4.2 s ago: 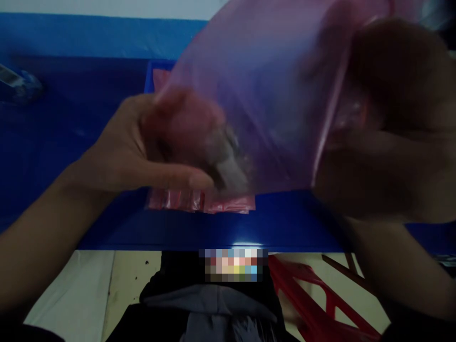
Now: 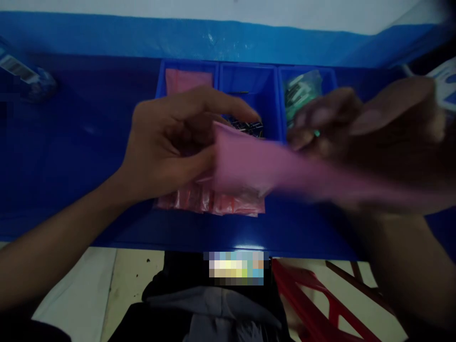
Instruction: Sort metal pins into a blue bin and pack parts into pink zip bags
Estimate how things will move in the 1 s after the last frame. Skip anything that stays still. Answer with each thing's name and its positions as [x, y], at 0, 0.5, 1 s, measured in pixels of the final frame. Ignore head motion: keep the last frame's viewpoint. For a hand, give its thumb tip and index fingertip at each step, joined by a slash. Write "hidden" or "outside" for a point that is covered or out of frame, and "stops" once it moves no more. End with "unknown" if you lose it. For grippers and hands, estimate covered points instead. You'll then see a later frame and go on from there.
pink zip bag with small parts: [285, 171] [243, 112] [183, 84]
left hand: [240, 156]/[255, 102] [213, 80]/[227, 50] [184, 64]/outside

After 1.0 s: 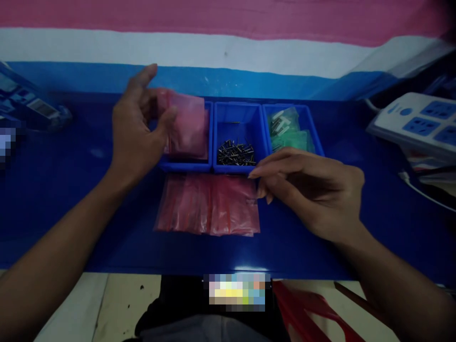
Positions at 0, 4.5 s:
pink zip bag with small parts: [185, 123] [167, 121]
pink zip bag with small parts: [234, 205] [226, 137]
left hand: [186, 112]/[157, 65] [216, 154]/[193, 168]

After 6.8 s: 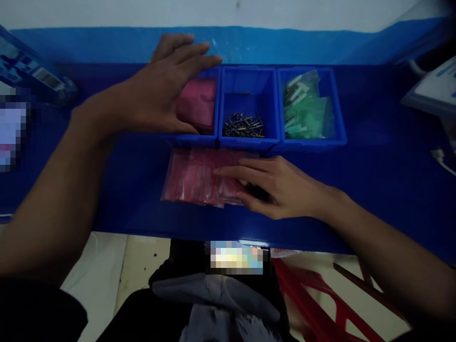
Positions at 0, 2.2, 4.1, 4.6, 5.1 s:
pink zip bag with small parts: [237, 177] [250, 108] [241, 87] [212, 54] [193, 59]
right hand: [238, 197]/[216, 175] [293, 138]/[303, 127] [305, 125]/[311, 90] [284, 152]/[256, 135] [265, 155]/[248, 137]

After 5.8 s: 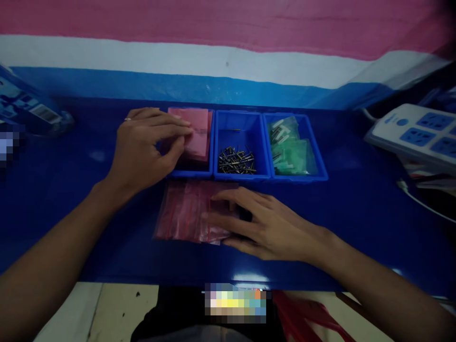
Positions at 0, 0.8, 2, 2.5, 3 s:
pink zip bag with small parts: [192, 134] [197, 145] hidden hidden hidden
pink zip bag with small parts: [217, 211] [253, 172] [257, 129] [256, 132] [260, 131]
left hand: [186, 138]/[198, 134] [198, 188]/[226, 138] unknown
right hand: [227, 245]/[208, 218] [287, 202]/[269, 194] [303, 159]/[286, 151] [297, 169]/[378, 135] [291, 167]/[297, 167]

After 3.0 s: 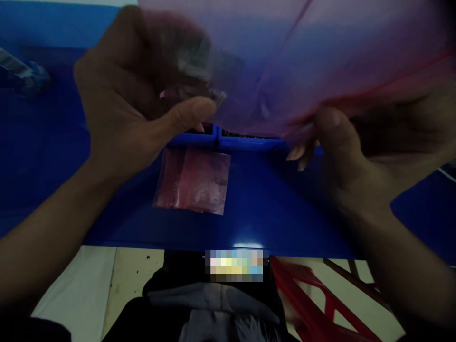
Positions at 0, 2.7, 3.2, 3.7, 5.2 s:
pink zip bag with small parts: [285, 59] [254, 88] [192, 78] [195, 91] [194, 93]
pink zip bag with small parts: [204, 181] [204, 181] [204, 181] [204, 181] [218, 182]
left hand: [204, 101]/[206, 38] [200, 90]/[218, 110] [180, 81]/[173, 26] [196, 129]/[205, 88] [209, 122]/[200, 74]
right hand: [320, 116]/[332, 112] [271, 172]/[258, 148] unknown

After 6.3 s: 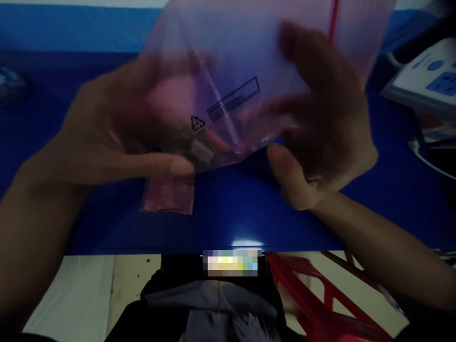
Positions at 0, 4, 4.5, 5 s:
pink zip bag with small parts: [253, 81] [239, 94] [214, 138] [193, 176]
left hand: [199, 162]/[194, 62] [146, 52]/[139, 80] unknown
right hand: [276, 149]/[284, 47] [307, 128]/[323, 104] unknown

